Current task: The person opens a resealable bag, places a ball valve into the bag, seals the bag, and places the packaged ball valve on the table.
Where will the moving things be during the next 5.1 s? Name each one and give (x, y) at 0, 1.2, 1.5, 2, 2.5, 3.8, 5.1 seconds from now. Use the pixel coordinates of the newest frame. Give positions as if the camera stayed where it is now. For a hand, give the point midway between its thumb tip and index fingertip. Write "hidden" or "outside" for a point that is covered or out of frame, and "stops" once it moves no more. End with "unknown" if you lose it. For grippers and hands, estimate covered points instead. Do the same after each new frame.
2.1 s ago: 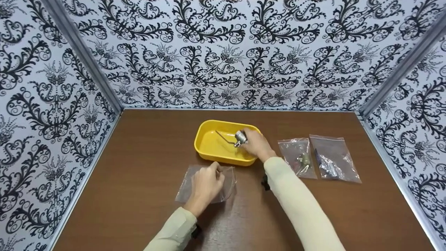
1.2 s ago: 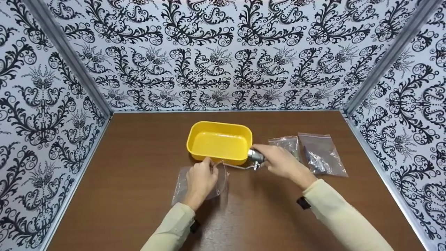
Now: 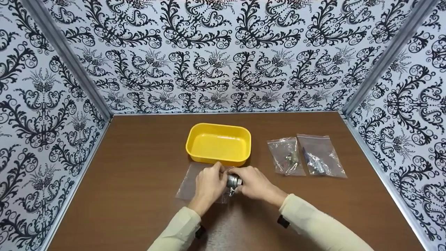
metal ball valve with lever handle: (233, 183) (230, 185) (230, 185) (228, 184) (225, 185) (241, 188) (233, 183)
clear resealable plastic bag: (202, 183) (205, 182) (205, 186) (216, 185) (222, 184) (246, 192) (239, 186)
left hand: (226, 174) (227, 171) (228, 170) (225, 166) (223, 162) (221, 175) (227, 170)
right hand: (233, 184) (231, 188) (228, 187) (226, 180) (230, 181) (241, 171) (231, 166)

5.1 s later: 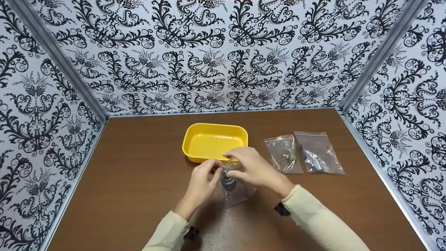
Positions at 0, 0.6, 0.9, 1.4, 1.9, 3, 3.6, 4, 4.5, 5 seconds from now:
metal ball valve with lever handle: (229, 183) (233, 186) stops
right hand: (227, 166) (226, 173) (226, 174) (221, 177) (220, 176) (222, 175) (224, 174) stops

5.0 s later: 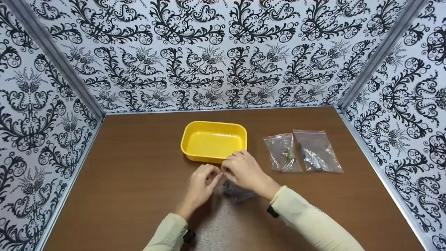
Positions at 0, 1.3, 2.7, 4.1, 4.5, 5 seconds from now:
right hand: (225, 174) (233, 171) (241, 169) (246, 168) (250, 165) (250, 164)

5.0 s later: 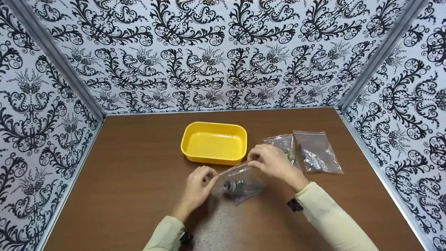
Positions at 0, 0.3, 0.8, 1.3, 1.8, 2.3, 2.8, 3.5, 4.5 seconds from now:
left hand: (219, 178) (218, 178) (224, 174) (241, 168) (241, 168) (240, 168) (237, 168) (234, 170) (230, 171)
right hand: (249, 165) (251, 165) (247, 165) (243, 167) (242, 167) (241, 166) (242, 166) (244, 165) (240, 168)

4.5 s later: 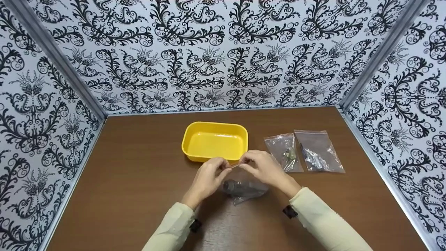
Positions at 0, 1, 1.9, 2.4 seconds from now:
left hand: (231, 171) (214, 179) (211, 177) (209, 177)
right hand: (240, 168) (239, 168) (239, 178) (243, 175)

